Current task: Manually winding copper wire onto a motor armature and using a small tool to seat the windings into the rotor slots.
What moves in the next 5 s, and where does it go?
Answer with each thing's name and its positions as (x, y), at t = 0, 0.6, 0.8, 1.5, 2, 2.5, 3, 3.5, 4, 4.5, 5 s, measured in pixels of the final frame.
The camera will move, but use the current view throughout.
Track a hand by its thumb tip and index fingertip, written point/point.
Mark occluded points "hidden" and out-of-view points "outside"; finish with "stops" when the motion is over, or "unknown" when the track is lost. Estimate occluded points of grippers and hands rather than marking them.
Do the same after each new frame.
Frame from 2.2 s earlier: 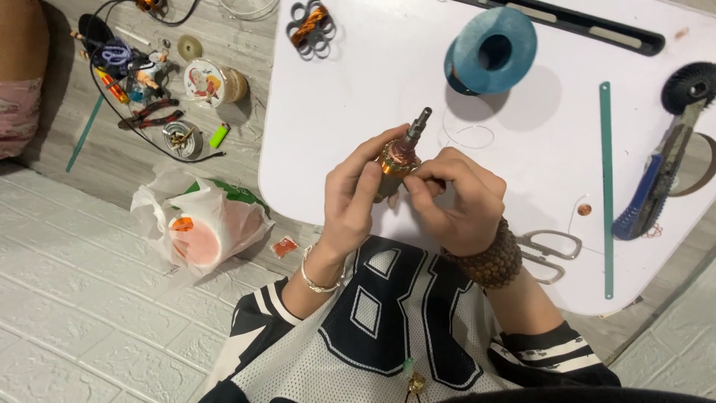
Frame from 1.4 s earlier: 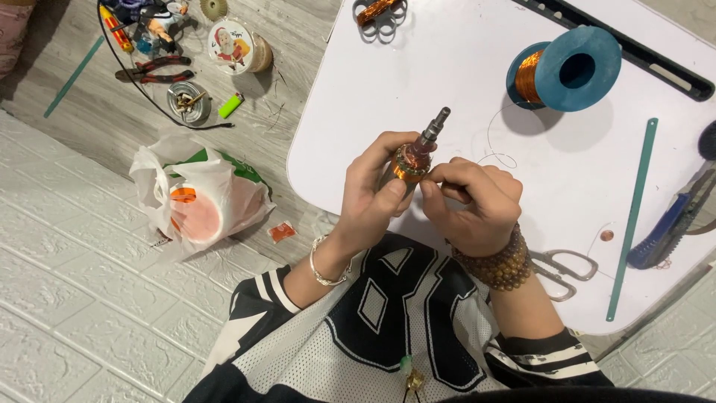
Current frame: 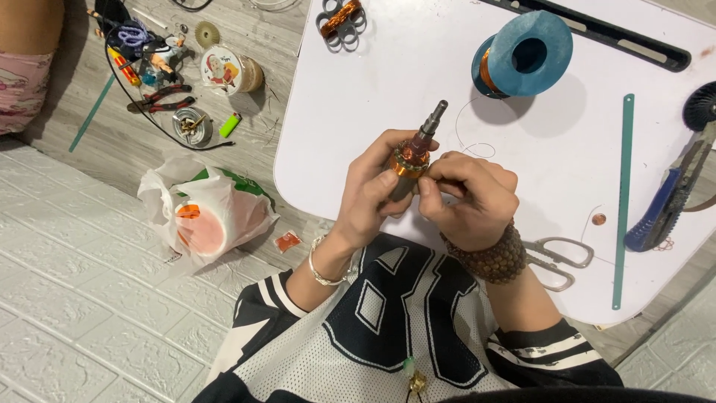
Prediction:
motor armature with copper windings: (412, 158) (412, 157) (411, 152) (404, 157) (407, 157) (402, 157) stops
left hand: (395, 175)/(426, 140) (395, 152)/(426, 131) (396, 168)/(419, 126) (398, 175)/(427, 133) (391, 169)/(417, 131) (389, 171)/(418, 139) (394, 182)/(420, 146) (402, 188)/(425, 150) (392, 181)/(419, 147) (380, 161)/(414, 130) (396, 183)/(414, 140)
right hand: (418, 168)/(427, 181) (416, 165)/(422, 177) (415, 161)/(421, 174) (415, 164)/(422, 179) (411, 166)/(419, 179) (413, 164)/(419, 177) (410, 166)/(413, 180) (409, 168)/(416, 182) (407, 170)/(414, 182) (408, 165)/(412, 175) (402, 170)/(412, 181)

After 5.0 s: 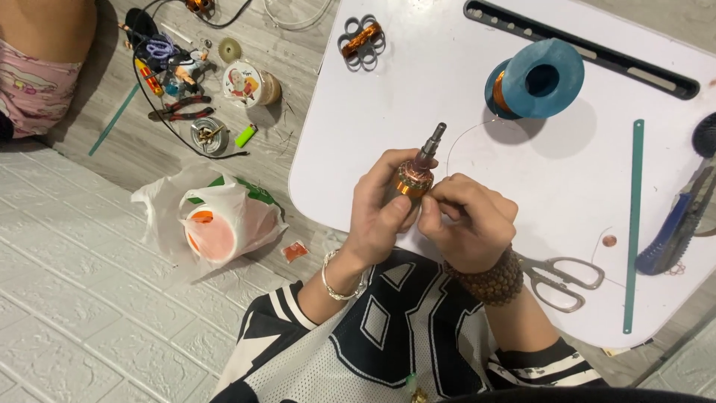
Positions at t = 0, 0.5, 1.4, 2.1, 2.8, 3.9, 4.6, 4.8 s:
motor armature with copper windings: (415, 179) (414, 184) (404, 181) (397, 178) (434, 186) (439, 189) (428, 191) (427, 191)
left hand: (410, 199)/(429, 157) (416, 205)/(433, 165) (400, 205)/(425, 171) (382, 193)/(416, 167) (410, 189)/(444, 163) (420, 196)/(449, 165) (421, 216)/(435, 169) (421, 213)/(438, 168)
right hand: (417, 187)/(426, 198) (418, 193)/(426, 204) (406, 188)/(414, 199) (401, 193)/(407, 204) (446, 200)/(449, 213) (451, 204)/(451, 214) (438, 206)/(444, 215) (437, 204)/(444, 214)

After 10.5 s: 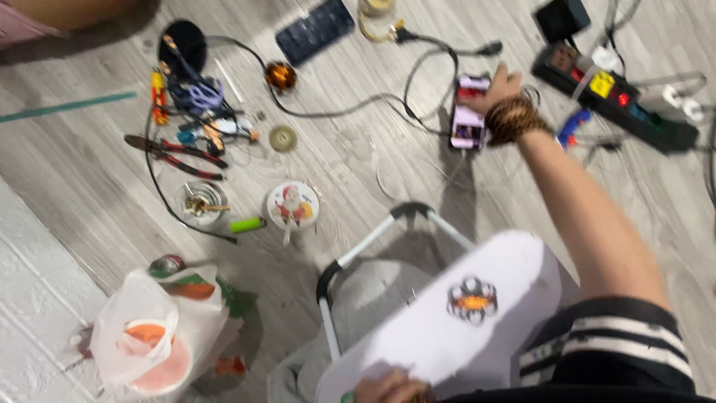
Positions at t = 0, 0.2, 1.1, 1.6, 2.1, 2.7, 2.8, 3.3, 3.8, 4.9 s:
motor armature with copper windings: (418, 393) (403, 381) outside outside outside outside outside outside outside outside
blue spool of copper wire: hidden (582, 370) (582, 370) (582, 370) (582, 370) (581, 354) (581, 371) outside stops
left hand: (414, 389)/(420, 381) outside/(413, 366) outside outside outside outside/(408, 399) outside/(399, 402) outside outside outside
right hand: (455, 100)/(500, 67) (489, 91)/(521, 64) outside outside outside (561, 342)/(585, 337) (574, 358)/(588, 343) outside outside outside

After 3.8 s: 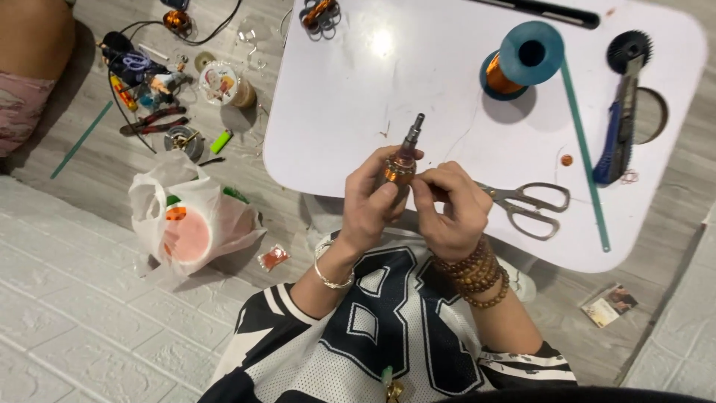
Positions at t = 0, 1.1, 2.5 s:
left hand: (395, 183)/(415, 152) (400, 179)/(418, 141) (430, 174)/(433, 167)
right hand: (415, 172)/(415, 175) (424, 168)/(425, 174) outside

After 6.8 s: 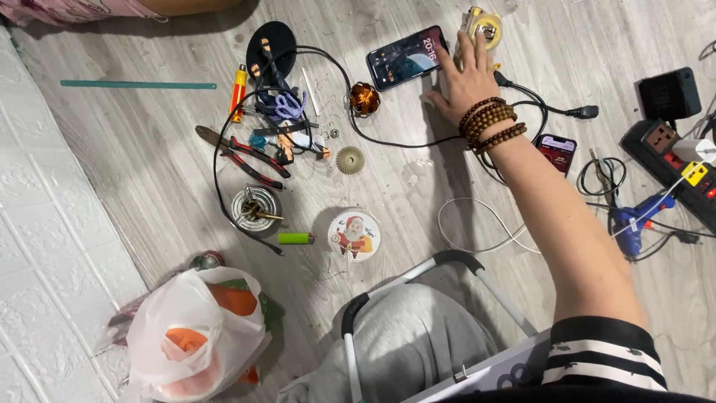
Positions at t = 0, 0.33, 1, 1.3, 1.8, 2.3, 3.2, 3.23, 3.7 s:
motor armature with copper windings: hidden hidden outside outside (438, 388) (419, 391) outside outside outside
right hand: (430, 92)/(438, 42) (451, 85)/(458, 35) (545, 144)/(551, 101) outside/(691, 370) outside outside outside outside outside

